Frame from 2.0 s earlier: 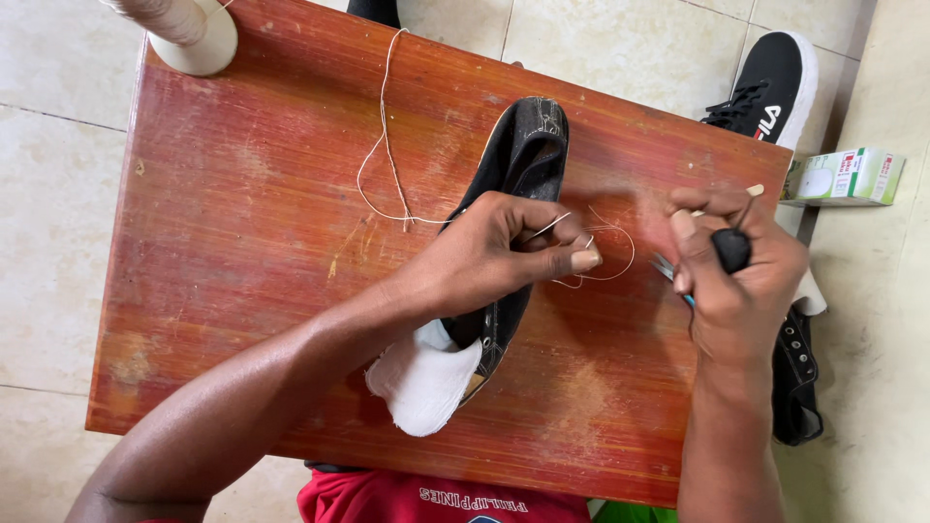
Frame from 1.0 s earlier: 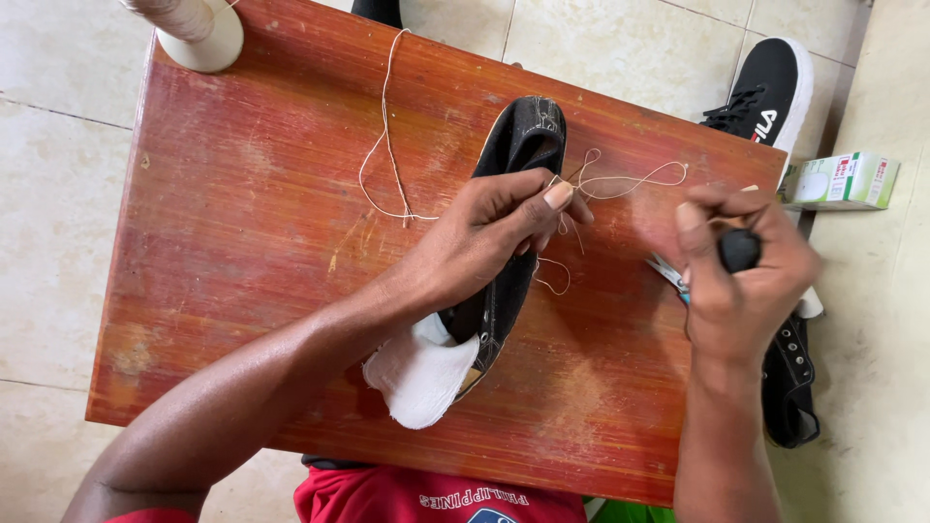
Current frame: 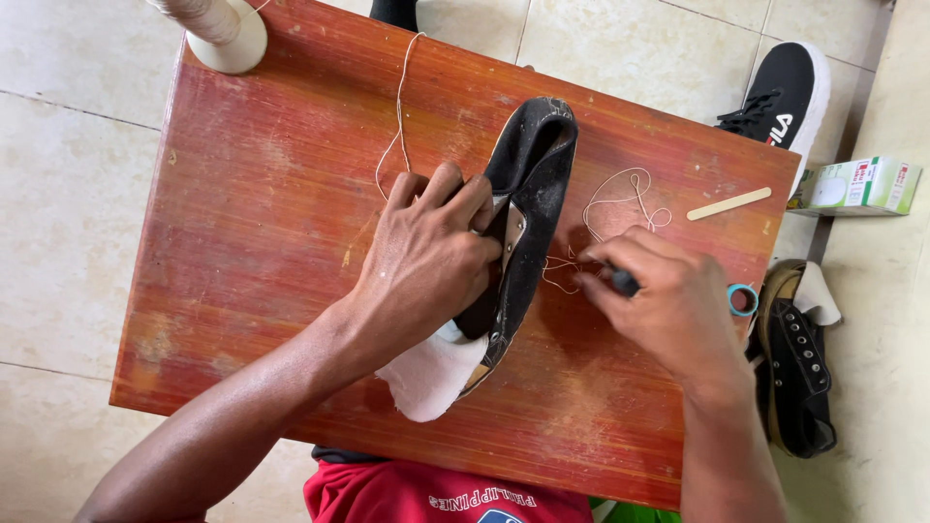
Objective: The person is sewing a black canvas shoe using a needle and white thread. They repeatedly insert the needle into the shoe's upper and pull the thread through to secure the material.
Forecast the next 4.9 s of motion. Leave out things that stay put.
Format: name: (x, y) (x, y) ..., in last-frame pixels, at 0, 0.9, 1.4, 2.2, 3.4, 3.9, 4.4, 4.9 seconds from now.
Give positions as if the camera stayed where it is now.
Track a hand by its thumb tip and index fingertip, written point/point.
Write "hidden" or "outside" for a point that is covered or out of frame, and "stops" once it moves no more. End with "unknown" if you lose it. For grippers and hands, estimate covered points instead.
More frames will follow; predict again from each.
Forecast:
black canvas shoe: (506, 254) (512, 256) (511, 258) (504, 256) (506, 255) (504, 252) (544, 244) (526, 245)
black-handled sewing awl: (619, 279) (669, 274) (666, 263) (655, 266) (597, 275) (629, 268) (642, 254) (628, 274)
white sewing thread: (596, 232) (596, 253) (594, 252) (594, 246) (591, 215) (591, 219) (609, 211) (609, 211)
left hand: (488, 251)/(481, 263) (491, 267)/(503, 260) (490, 258)/(505, 253) (468, 240)/(463, 230) (506, 268)/(507, 256) (489, 262)/(497, 271) (597, 270)/(535, 271) (539, 255)/(503, 270)
right hand: (575, 282)/(583, 267) (629, 278)/(631, 295) (616, 255)/(626, 275) (607, 257)/(615, 282) (569, 263)/(579, 250) (587, 264)/(625, 276) (626, 239)/(614, 232) (598, 272)/(594, 253)

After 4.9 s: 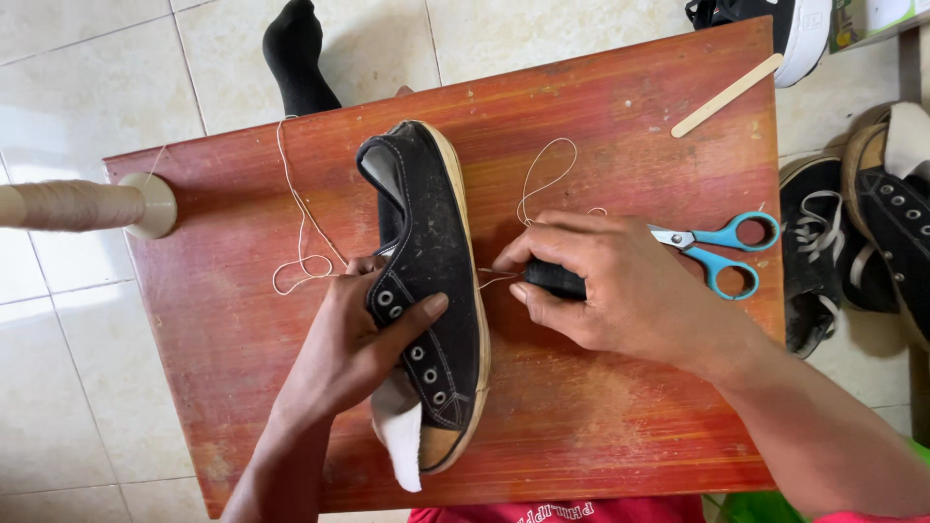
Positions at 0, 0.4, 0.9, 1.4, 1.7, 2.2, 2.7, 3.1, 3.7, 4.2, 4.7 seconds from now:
black canvas shoe: (433, 291) (424, 292) (426, 292) (451, 295) (446, 295) (438, 298) (438, 304) (447, 297) stops
black-handled sewing awl: (552, 278) (543, 286) (545, 290) (547, 281) (535, 283) (525, 282) stops
white sewing thread: (526, 203) (526, 203) (526, 203) (526, 203) (517, 211) (399, 311) (310, 269) (406, 384) (313, 263) stops
left hand: (447, 297)/(419, 326) (438, 299)/(418, 319) (439, 300)/(411, 325) (479, 306)/(441, 325) (481, 309)/(436, 326) (368, 326)/(374, 307) (409, 303)/(401, 332) (387, 424)/(389, 416) (421, 293)/(419, 312) (429, 309)/(431, 304) (440, 312)/(444, 304)
right hand: (518, 289)/(506, 270) (506, 296)/(491, 280) (505, 295)/(493, 284) (536, 284)/(542, 280) (524, 284)/(538, 282) (514, 287)/(521, 278) (512, 286)/(512, 278) (516, 285)/(510, 268) (503, 289)/(519, 274) stops

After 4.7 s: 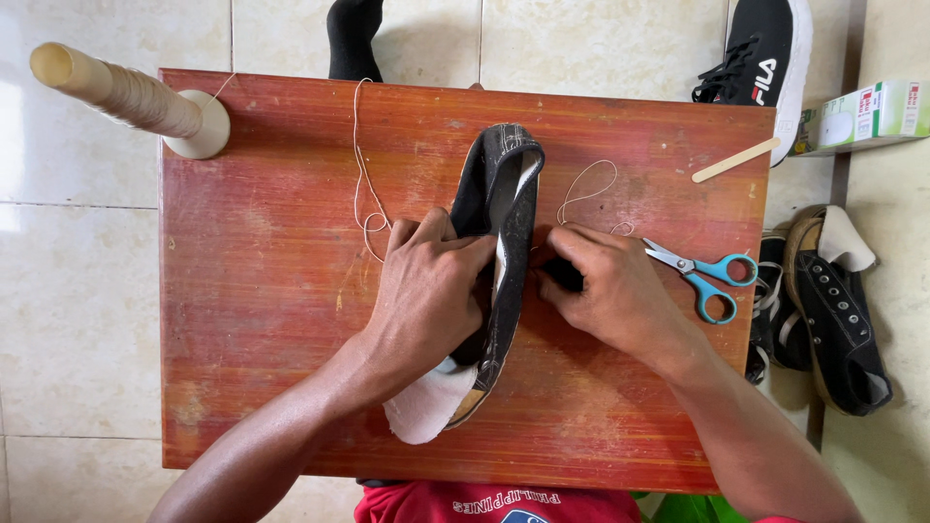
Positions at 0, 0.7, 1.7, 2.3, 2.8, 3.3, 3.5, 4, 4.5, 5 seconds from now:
black canvas shoe: (487, 279) (488, 276) (488, 279) (491, 280) (490, 280) (488, 279) (489, 279) (455, 293) stops
black-handled sewing awl: (562, 272) (564, 272) (608, 263) (607, 251) (612, 253) (579, 270) (582, 258) (675, 296) (754, 234) (725, 221)
white sewing thread: (371, 218) (371, 220) (548, 258) (557, 242) (557, 261) (556, 228) (551, 242) (605, 275) (596, 232) (522, 267)
left hand: (478, 287)/(486, 278) (456, 293)/(484, 257) (477, 299)/(490, 261) (471, 286)/(494, 262) (471, 278)/(489, 266) (468, 275)/(490, 252) (470, 279)/(489, 251) (577, 335)/(579, 252) (538, 283)/(525, 291) (475, 214)/(502, 227)
right hand: (539, 280)/(558, 266) (545, 281)/(567, 268) (571, 280)/(568, 245) (556, 258)/(557, 258) (578, 264)/(569, 248) (569, 282)/(547, 245) (549, 261)/(552, 256) (627, 313)/(623, 320) (759, 171)/(759, 205) (661, 191)/(676, 194)

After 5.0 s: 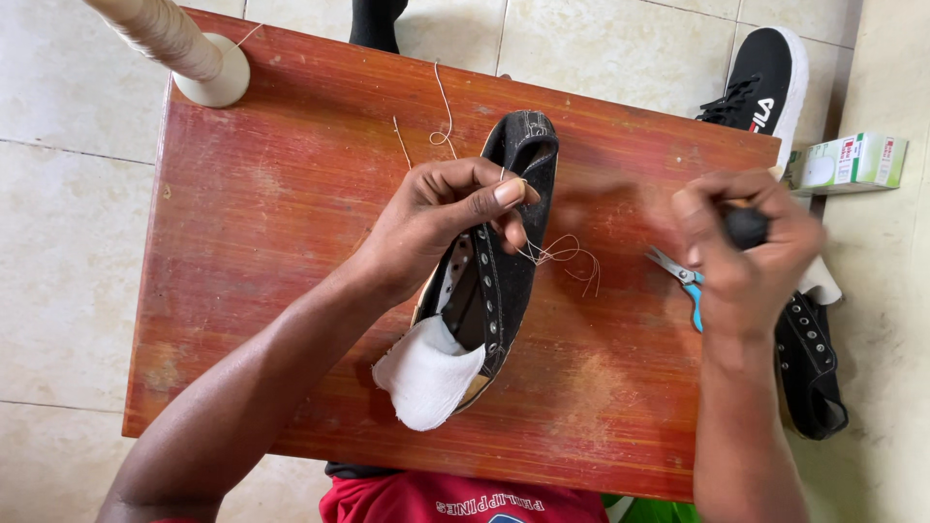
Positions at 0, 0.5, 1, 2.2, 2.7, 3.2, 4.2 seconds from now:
black canvas shoe: (482, 264) (482, 264) (482, 264) (498, 264) (497, 266) (497, 276) (516, 269)
black-handled sewing awl: (743, 227) (675, 265) (718, 223) (621, 271) (649, 260) (643, 259) (630, 264)
white sewing thread: (545, 250) (548, 222) (529, 174) (568, 263) (575, 265) (581, 260) (587, 250)
left hand: (515, 186)/(534, 206) (487, 169)/(515, 177) (526, 186)/(527, 214) (479, 250)/(485, 251) (485, 227)/(500, 210) (495, 235)/(471, 238) (497, 253)/(486, 274)
right hand: (684, 192)/(697, 197) (623, 269)/(617, 274) (674, 180)/(682, 161) (568, 279)/(591, 278) (600, 268)/(612, 286) (595, 267)/(605, 281) (582, 278)/(604, 295)

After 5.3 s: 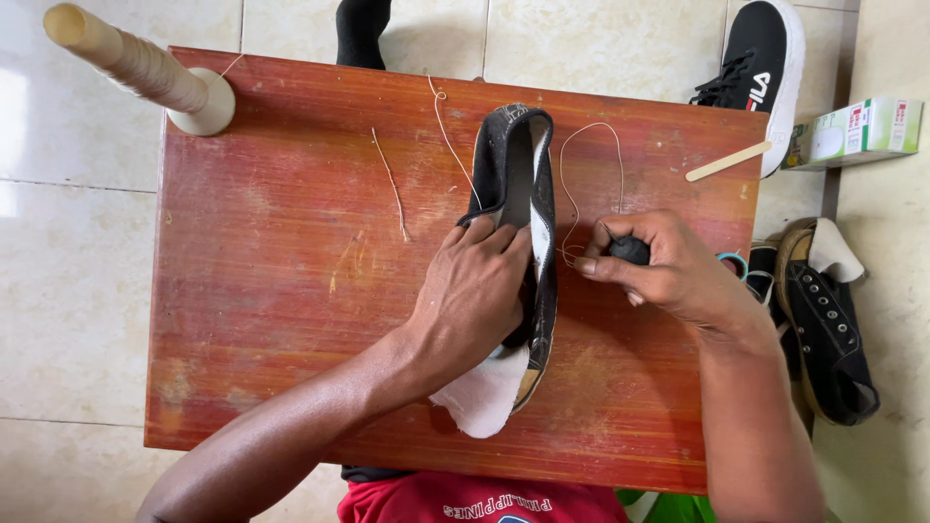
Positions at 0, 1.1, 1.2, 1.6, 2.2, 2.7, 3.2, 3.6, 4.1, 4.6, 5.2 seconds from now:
black canvas shoe: (513, 261) (527, 264) (524, 264) (488, 254) (478, 254) (483, 254) (500, 260) (501, 256) (496, 261) stops
black-handled sewing awl: (626, 251) (650, 219) (654, 214) (602, 255) (594, 261) (597, 261) (596, 255) (591, 250) (582, 248) stops
white sewing thread: (570, 244) (579, 229) (583, 231) (571, 195) (571, 195) (571, 195) (571, 195) (571, 195) (569, 193) (472, 265) (368, 205)
left hand: (505, 282)/(525, 245) (595, 269)/(529, 276) (578, 279)/(527, 273) (494, 254)/(480, 270) (479, 256)/(463, 270) (481, 258)/(463, 275) (522, 268)/(513, 273) (525, 267)/(509, 279) (510, 279)/(504, 283) (474, 298)/(489, 246) (465, 233)/(465, 261)
right hand: (577, 265)/(595, 272) (604, 223)/(605, 227) (605, 214)/(608, 217) (574, 247)/(550, 229) (555, 265)/(548, 246) (559, 261)/(550, 248) (585, 266)/(580, 252) (578, 257)/(580, 245) (547, 252)/(562, 245) (560, 261)/(570, 252) (564, 263)/(569, 252)

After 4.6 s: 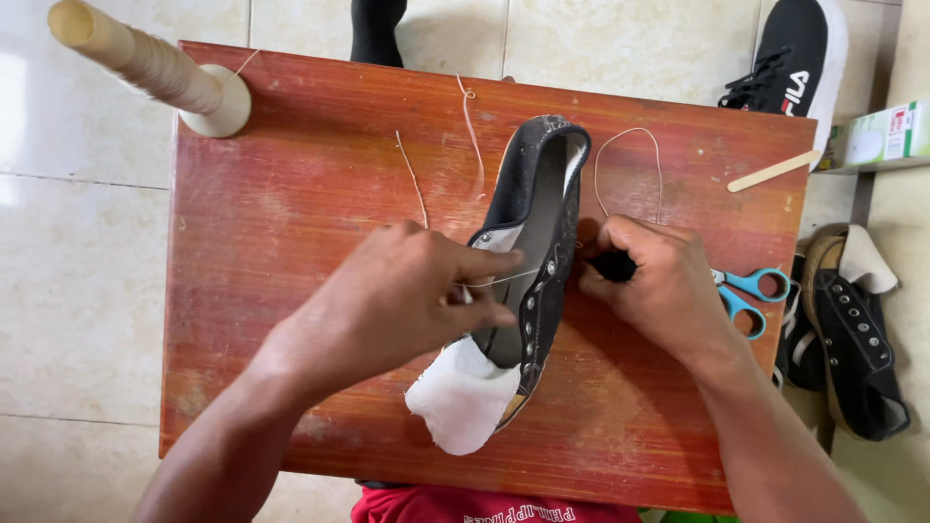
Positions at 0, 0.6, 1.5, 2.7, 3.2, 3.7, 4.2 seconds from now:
black canvas shoe: (523, 276) (527, 278) (523, 278) (527, 275) (532, 270) (553, 268) (562, 262)
black-handled sewing awl: (612, 264) (615, 265) (612, 265) (616, 265) (621, 262) (629, 266) (636, 264)
white sewing thread: (501, 279) (390, 213) (450, 200) (450, 192) (463, 192) (489, 198) (498, 196)
left hand: (510, 320)/(524, 263) (497, 247)/(496, 277) (505, 273)/(518, 272) (513, 267)/(538, 240) (510, 262)/(541, 241) (528, 273)/(532, 256) (534, 266)/(548, 259)
right hand: (591, 274)/(603, 266) (596, 275)/(602, 266) (578, 273)/(602, 263) (592, 271)/(616, 263) (593, 262)/(598, 261) (597, 255)/(611, 270) (603, 255)/(619, 273)

